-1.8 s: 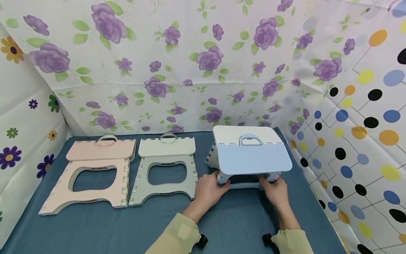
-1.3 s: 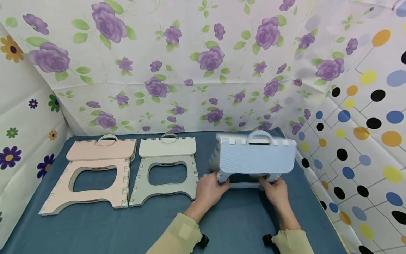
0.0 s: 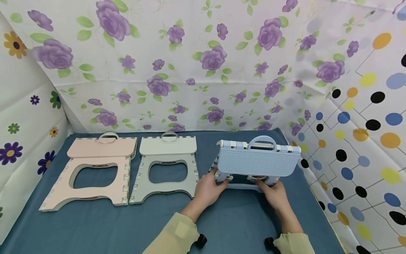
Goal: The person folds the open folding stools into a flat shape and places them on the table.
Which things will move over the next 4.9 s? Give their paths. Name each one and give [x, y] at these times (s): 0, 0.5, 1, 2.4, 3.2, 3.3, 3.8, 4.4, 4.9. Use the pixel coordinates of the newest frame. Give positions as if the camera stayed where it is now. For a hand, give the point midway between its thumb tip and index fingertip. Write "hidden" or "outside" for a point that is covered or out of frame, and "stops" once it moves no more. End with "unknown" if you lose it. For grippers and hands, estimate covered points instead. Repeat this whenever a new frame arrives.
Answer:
right hand: [256, 174] [255, 175] [254, 176] [259, 172] [259, 173] [259, 172] [259, 172] [260, 176] [264, 177]

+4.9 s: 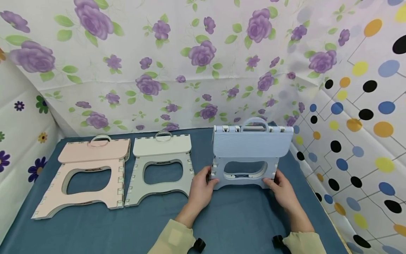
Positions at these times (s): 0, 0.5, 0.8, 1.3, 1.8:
blue folding stool: [249, 155] [238, 155] [235, 156] stops

